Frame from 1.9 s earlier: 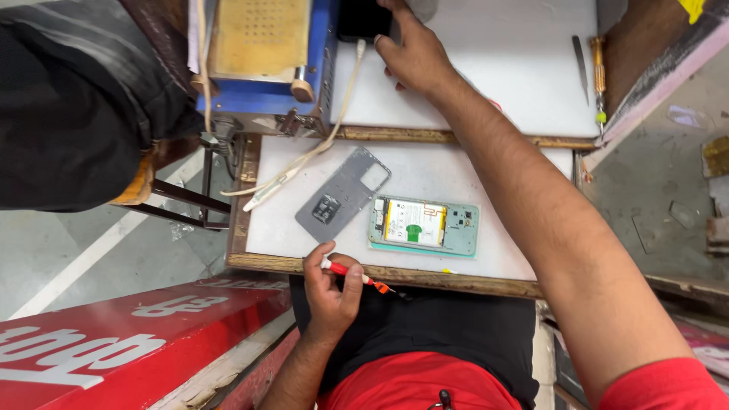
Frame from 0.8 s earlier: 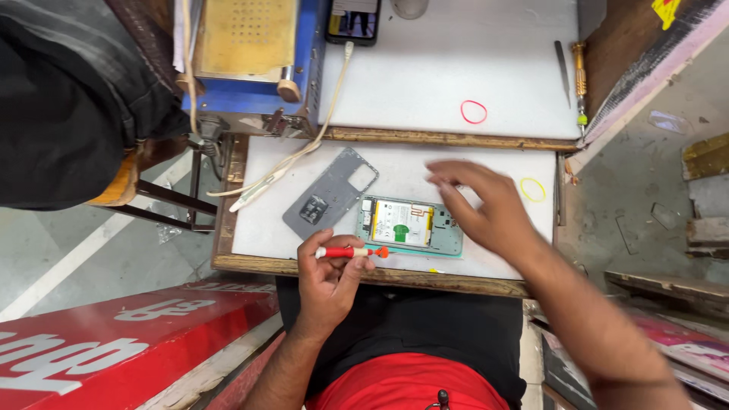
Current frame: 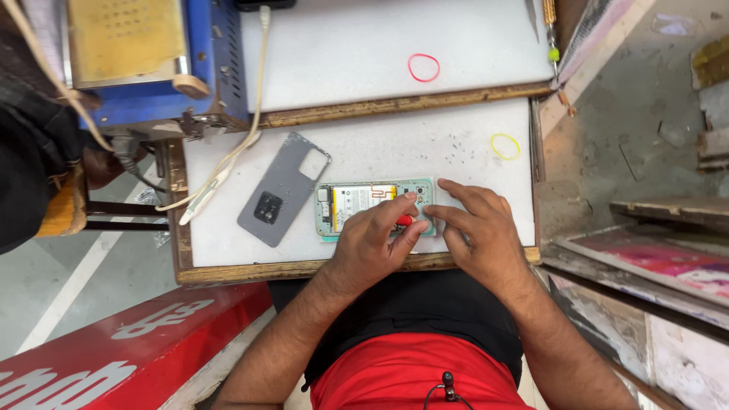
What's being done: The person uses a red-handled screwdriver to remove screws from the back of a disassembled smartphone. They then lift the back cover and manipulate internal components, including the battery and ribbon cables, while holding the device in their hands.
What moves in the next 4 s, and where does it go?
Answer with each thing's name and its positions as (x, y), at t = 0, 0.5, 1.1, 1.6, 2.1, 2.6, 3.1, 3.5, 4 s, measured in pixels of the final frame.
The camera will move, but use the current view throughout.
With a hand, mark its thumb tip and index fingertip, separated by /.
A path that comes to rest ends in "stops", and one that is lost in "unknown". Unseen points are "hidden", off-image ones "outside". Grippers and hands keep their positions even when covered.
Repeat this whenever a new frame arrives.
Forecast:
red-handled screwdriver: (406, 219) (419, 220) (424, 227) (428, 232) (436, 240) (435, 237) (434, 234) (434, 231) hidden
left hand: (424, 226)/(409, 194) (428, 230)/(418, 208) (434, 240)/(456, 220) (443, 253)/(444, 236) (439, 258)/(455, 247) (430, 253)/(455, 238) (425, 248)/(457, 227) (441, 249)/(446, 237) (432, 261)/(446, 247)
right hand: (453, 226)/(429, 206) (451, 225)/(428, 208) (440, 227)/(431, 209) (441, 229)/(426, 208) (433, 235)/(424, 210) (438, 232)/(429, 212) (436, 235)/(432, 217) (440, 233)/(426, 211) (444, 232)/(426, 211)

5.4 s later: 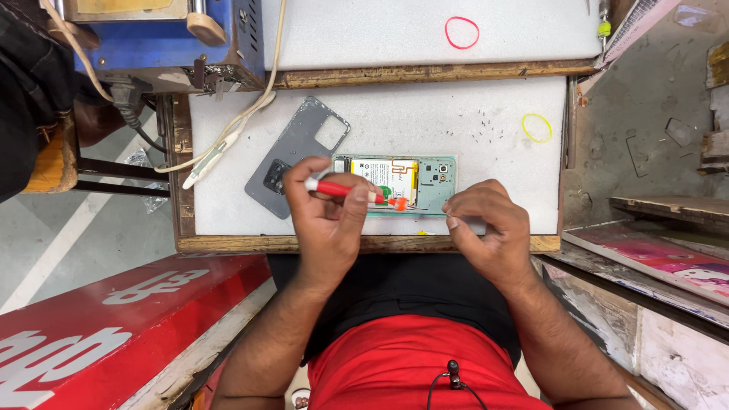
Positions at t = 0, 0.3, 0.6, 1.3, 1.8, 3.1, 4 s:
red-handled screwdriver: (353, 192) (420, 232) (429, 248) (423, 257) (412, 301) (264, 173) (433, 123)
left hand: (363, 186)/(331, 159) (419, 240)/(428, 213) (426, 249)/(435, 223) (426, 254)/(425, 236) (423, 301)/(405, 292) (272, 196)/(253, 145) (385, 214)/(389, 158)
right hand: (450, 218)/(452, 217) (446, 229)/(448, 223) (445, 231)/(447, 224) (450, 232)/(454, 229) (414, 213)/(416, 213) (478, 168)/(473, 159) (475, 170)/(469, 159)

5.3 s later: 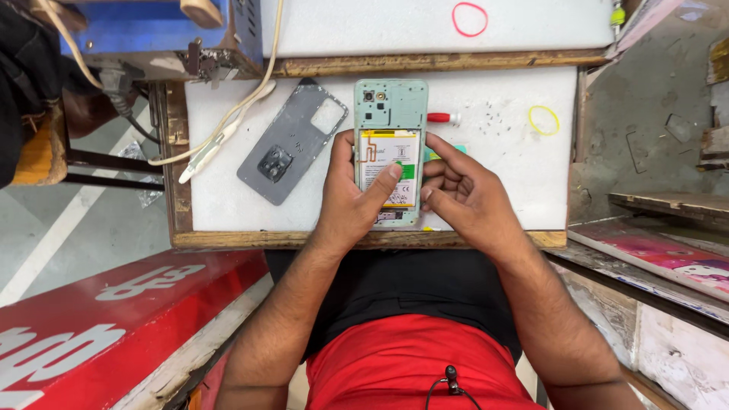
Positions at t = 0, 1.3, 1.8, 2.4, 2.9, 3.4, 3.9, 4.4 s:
opened green smartphone with exposed battery: (390, 153) (389, 148) (388, 148) (386, 150) (384, 145) (297, 229) (371, 160) (382, 162)
left hand: (395, 167)/(376, 139) (397, 161)/(370, 130) (394, 162)/(369, 132) (394, 165)/(368, 135) (390, 165)/(365, 132) (309, 232)/(276, 212) (375, 177)/(350, 140) (382, 176)/(359, 143)
right hand: (427, 196)/(430, 138) (422, 179)/(412, 148) (419, 177)/(409, 150) (416, 171)/(407, 151) (415, 168)/(408, 147) (338, 236)/(328, 224) (402, 170)/(400, 147) (409, 162)/(402, 162)

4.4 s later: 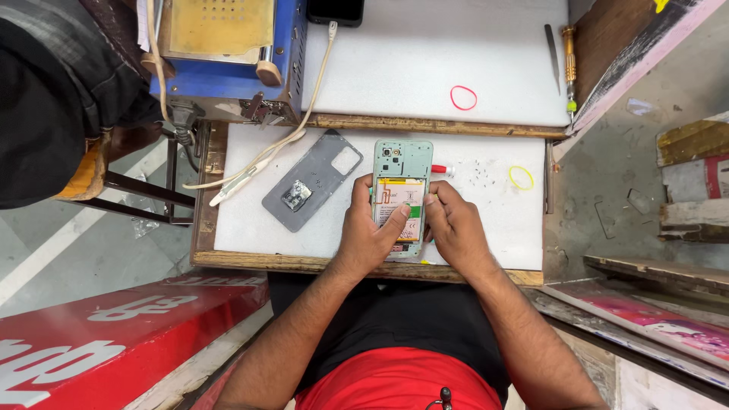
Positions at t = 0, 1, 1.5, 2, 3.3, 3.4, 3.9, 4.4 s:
opened green smartphone with exposed battery: (401, 198) (407, 198) (411, 201) (412, 203) (415, 207) stops
left hand: (405, 207)/(385, 180) (410, 211)/(393, 182) (413, 213)/(396, 183) (414, 214)/(396, 184) (415, 220)/(400, 188) stops
right hand: (427, 198)/(420, 199) (435, 210)/(432, 170) (438, 207)/(432, 175) (440, 201)/(431, 181) (450, 174)/(445, 148) (448, 172)/(445, 147) (451, 169)/(444, 151) (451, 168)/(440, 151)

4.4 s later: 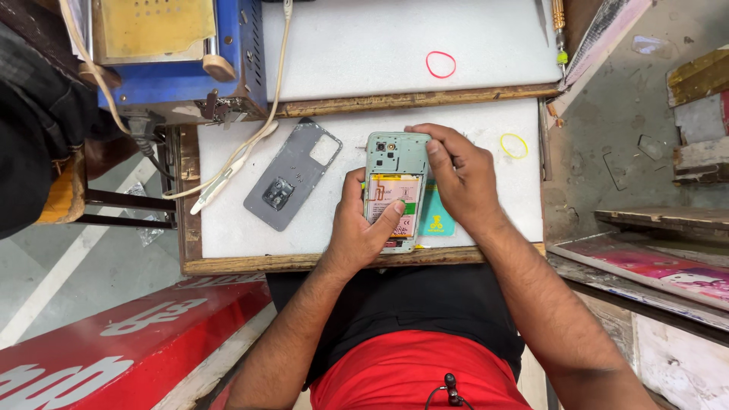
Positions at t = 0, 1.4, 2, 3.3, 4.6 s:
left hand: (399, 204)/(383, 174) (403, 205)/(388, 173) (401, 202)/(383, 171) (397, 199)/(379, 171) (390, 196)/(369, 167)
right hand: (430, 145)/(416, 128) (438, 136)/(423, 130) (572, 126)/(577, 124) (421, 203)/(416, 196) (418, 223)/(412, 188)

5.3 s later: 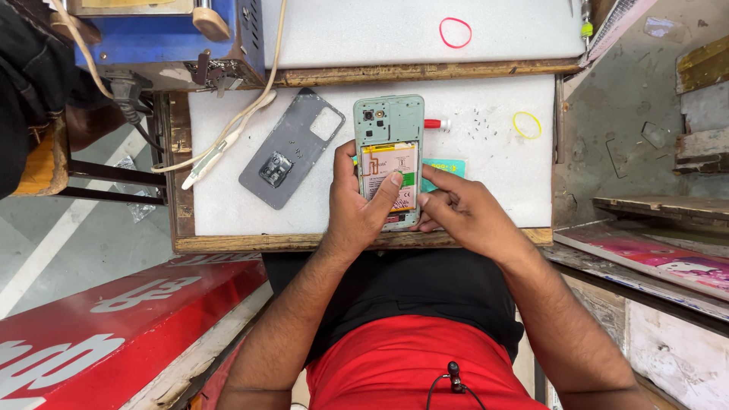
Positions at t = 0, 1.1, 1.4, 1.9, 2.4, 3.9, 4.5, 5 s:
opened green smartphone with exposed battery: (388, 163) (388, 163) (387, 160) (386, 159) (386, 159) (359, 126) (370, 151) (350, 160)
left hand: (395, 176)/(373, 144) (395, 177)/(373, 144) (394, 174)/(371, 142) (393, 174)/(371, 142) (394, 173)/(371, 142) (381, 150)/(340, 125) (388, 158)/(374, 135) (370, 164)/(362, 137)
right hand: (423, 201)/(415, 166) (421, 215)/(414, 164) (423, 206)/(416, 160) (423, 206)/(414, 159) (423, 208)/(414, 159) (427, 237)/(434, 236) (442, 207)/(443, 154) (427, 194)/(425, 143)

